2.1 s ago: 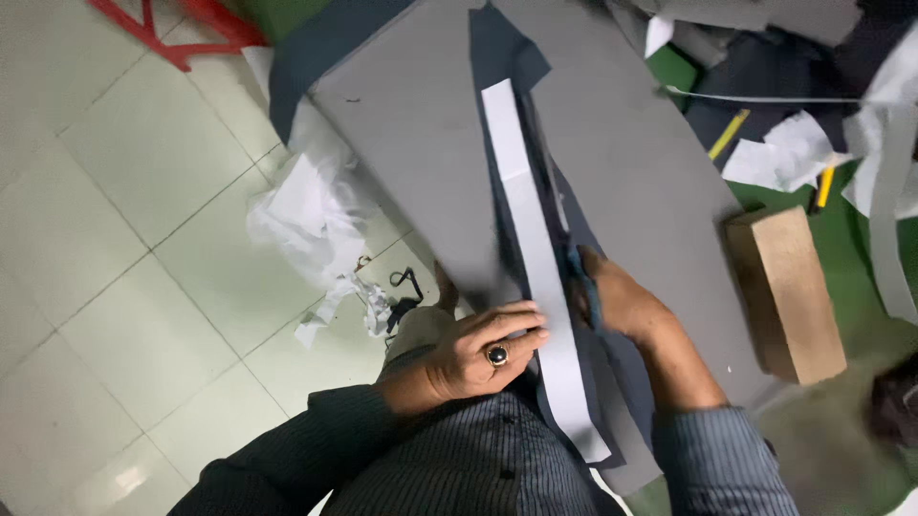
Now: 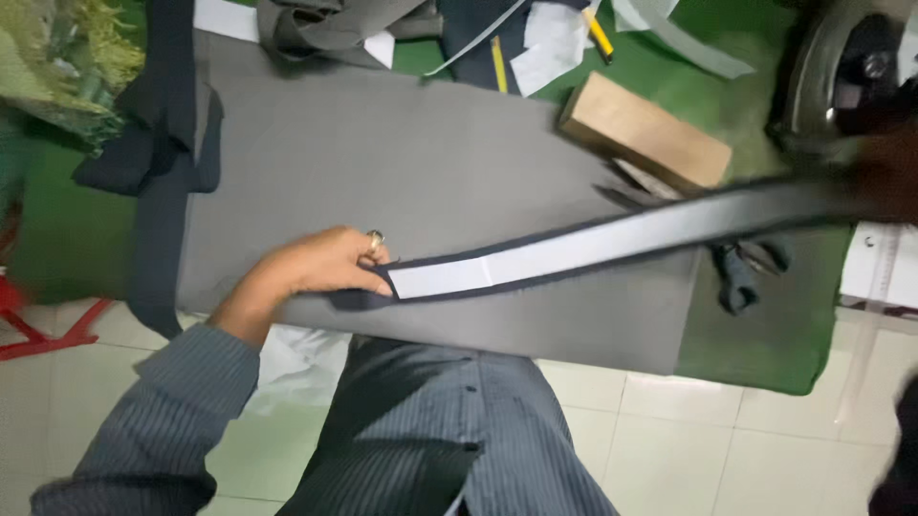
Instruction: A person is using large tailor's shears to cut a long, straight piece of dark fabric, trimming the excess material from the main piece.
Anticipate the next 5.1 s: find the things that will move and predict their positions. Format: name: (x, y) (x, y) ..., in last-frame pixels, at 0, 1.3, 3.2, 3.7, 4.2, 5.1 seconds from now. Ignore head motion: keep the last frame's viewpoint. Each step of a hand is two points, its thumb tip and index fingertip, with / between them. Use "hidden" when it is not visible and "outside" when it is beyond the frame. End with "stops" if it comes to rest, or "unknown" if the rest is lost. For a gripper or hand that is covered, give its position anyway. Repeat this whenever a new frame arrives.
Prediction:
large tailor's shears: (710, 244) (591, 374) hidden hidden hidden hidden
dark fabric strip with white interfacing: (602, 241) (529, 161) (533, 243) hidden hidden (228, 258)
long dark fabric scrap: (158, 146) (158, 146) (158, 146) (167, 125) (419, 91) (419, 74)
small dark fabric offcut: (359, 294) (344, 259) (311, 112) stops
left hand: (389, 301)/(390, 280) (342, 269)/(324, 260) (387, 357)/(394, 324) (206, 115)/(197, 106) (424, 190)/(423, 162) (192, 384)/(185, 363)
right hand: (880, 96)/(871, 99) (586, 455)/(582, 420) (582, 199)/(547, 186) unknown

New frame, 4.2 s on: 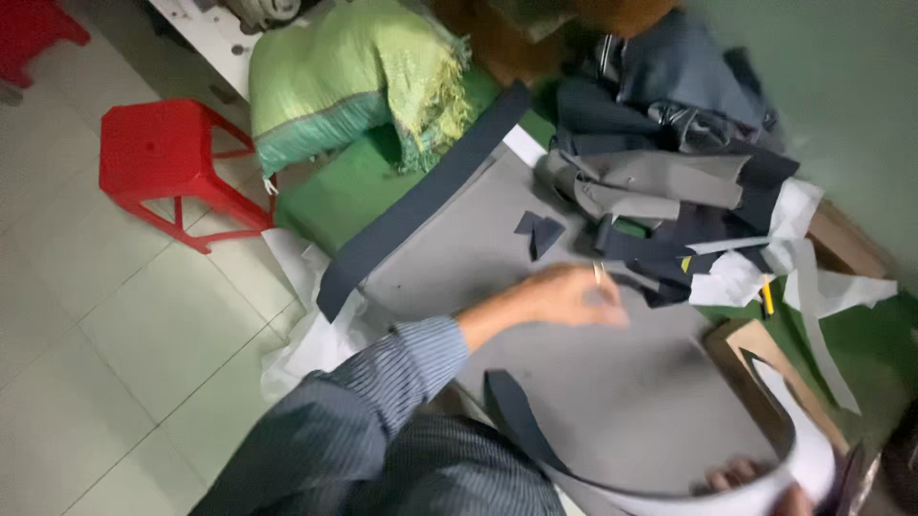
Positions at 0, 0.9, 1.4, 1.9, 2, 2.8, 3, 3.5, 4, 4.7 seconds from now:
dark fabric strip with white interfacing: hidden (419, 272) (440, 196) (396, 191) (389, 203) (430, 166) stops
plain dark fabric strip: (423, 198) (423, 198) (415, 146) hidden hidden hidden hidden hidden hidden hidden
long dark fabric scrap: (645, 261) (645, 249) (645, 249) (645, 249) (645, 249) (625, 313) (609, 375) (609, 399) (555, 414) outside
long white interfacing strip: (808, 301) (808, 301) (808, 301) (808, 301) (808, 301) (785, 274) (756, 312) (782, 336) (769, 355) (849, 365)
gray fabric piece: (638, 183) (638, 183) (638, 183) (638, 183) (638, 183) (638, 183) (638, 183) (638, 183) (638, 183) (663, 176)
left hand: (613, 324)/(619, 305) (347, 340)/(344, 322) (353, 294)/(334, 292) (267, 252)/(261, 232) (250, 225)/(240, 212) (510, 286)/(509, 273) (597, 321)/(597, 311) (680, 259)/(680, 255) (623, 278)/(624, 272) (620, 220)/(623, 213)

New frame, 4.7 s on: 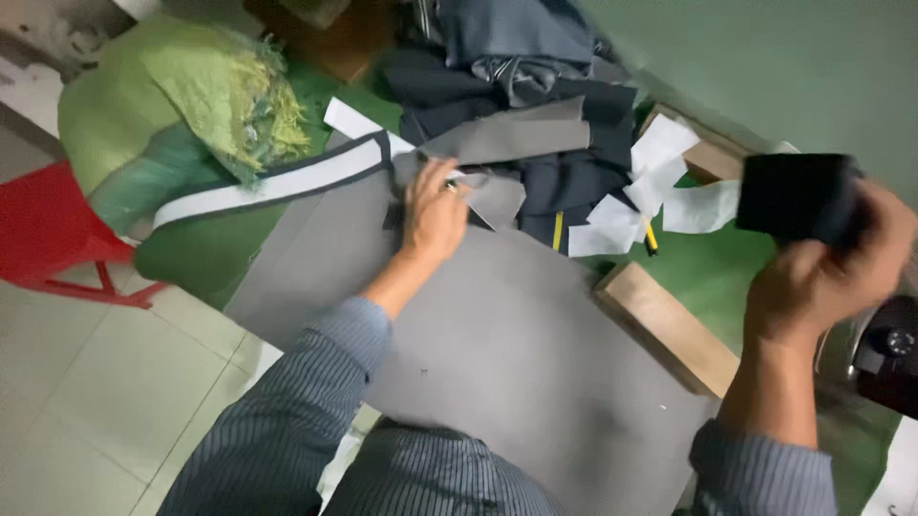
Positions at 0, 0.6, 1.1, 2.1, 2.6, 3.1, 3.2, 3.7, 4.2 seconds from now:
long dark fabric scrap: (800, 198) (625, 213) stops
long white interfacing strip: (698, 304) (763, 298) stops
gray fabric piece: (495, 151) (532, 262) (569, 314) (680, 139) hidden hidden hidden hidden hidden
dark fabric panel with yellow stripe: (559, 193) (559, 193) (559, 193) (758, 429) (498, 381) (453, 356) (427, 324) (418, 316) (466, 357)
wooden block: (667, 330) (667, 330) (719, 311) stops
left hand: (465, 206)/(469, 197) (516, 244)/(500, 238) (536, 340)/(535, 336) (634, 182)/(623, 121) (440, 357)/(431, 347) (411, 320)/(396, 316) (331, 292)/(329, 307) (405, 320)/(394, 330) (303, 307)/(293, 321)
right hand: (829, 235)/(842, 200) (629, 271)/(663, 234) (668, 274)/(715, 257) (754, 478)/(812, 466) (622, 476)/(624, 471) (536, 398)/(543, 371) (554, 409)/(556, 404) (415, 384)/(430, 398) (637, 463)/(641, 459)

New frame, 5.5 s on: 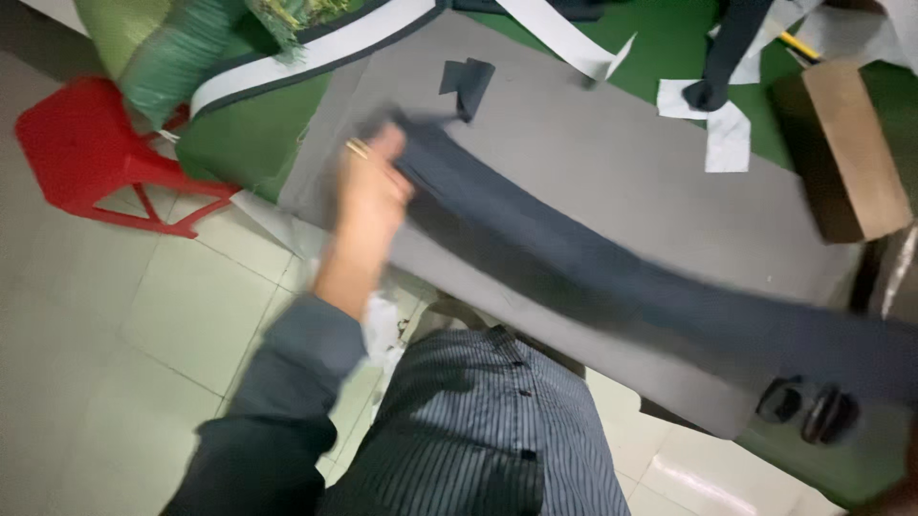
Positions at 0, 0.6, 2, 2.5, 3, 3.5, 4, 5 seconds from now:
dark fabric panel with yellow stripe: (617, 280) (504, 193) (508, 200) (522, 216) (538, 230) (534, 222) (512, 216) (503, 211)
left hand: (395, 139)/(384, 156) (291, 126)/(274, 141) (559, 235)/(570, 202) (509, 256)/(525, 215) (338, 186)/(329, 138) (354, 218)/(338, 193) (233, 176)/(211, 164) (370, 148)/(364, 144)
right hand: (835, 339)/(883, 333) (694, 321)/(722, 346) (715, 298)/(713, 322) (727, 356)/(737, 364) (722, 354)/(735, 377) (725, 340)/(800, 344) (629, 279)/(695, 265) (566, 275)/(627, 247)

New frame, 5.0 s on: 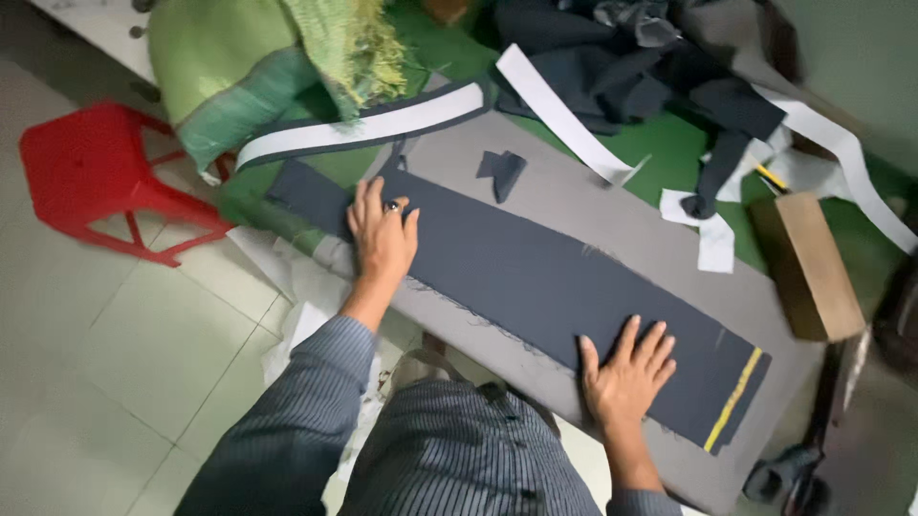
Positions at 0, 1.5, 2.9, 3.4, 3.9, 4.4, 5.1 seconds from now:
dark fabric panel with yellow stripe: (531, 284) (542, 293) (550, 290) (541, 287) (538, 284) (557, 292) (554, 296)
right hand: (586, 347)/(639, 325) (599, 350)/(648, 323) (704, 416)/(711, 425) (712, 418)/(733, 411) (705, 423)/(727, 414) (706, 412)/(716, 407) (708, 418)/(725, 408)

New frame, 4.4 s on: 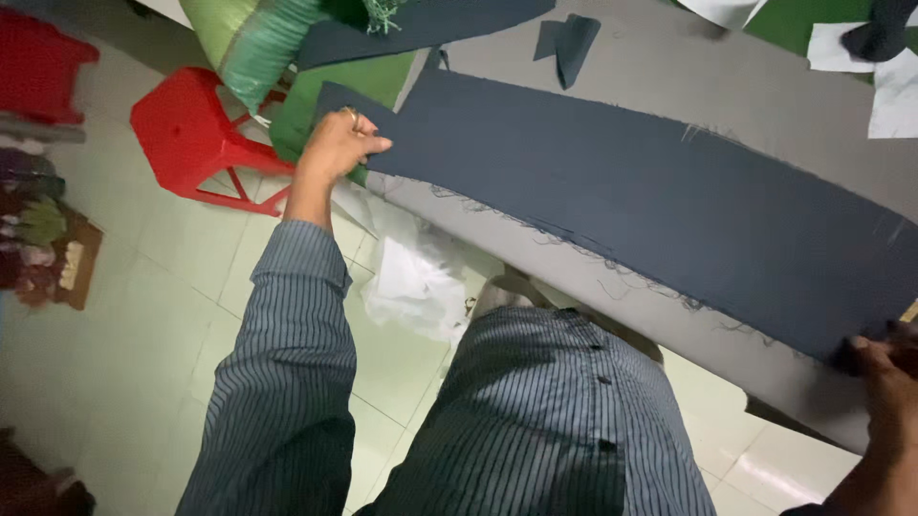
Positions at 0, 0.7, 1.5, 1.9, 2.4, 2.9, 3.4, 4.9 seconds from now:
dark fabric panel with yellow stripe: (645, 193) (641, 199) (641, 190) (640, 192) (618, 202) (628, 189) (630, 188) (616, 185)
left hand: (396, 148)/(378, 143) (398, 118)/(385, 119) (341, 114)/(343, 124) (345, 124)/(338, 127) (407, 135)/(387, 129) (431, 154)/(402, 135) (439, 159)/(406, 135) (389, 141)/(379, 143)
right hand: (859, 334)/(876, 328) (861, 342)/(891, 330) (859, 337)/(889, 325) (858, 339)/(889, 328) (872, 345)/(900, 334) (880, 358)/outside (872, 353)/outside (737, 291)/(810, 274)

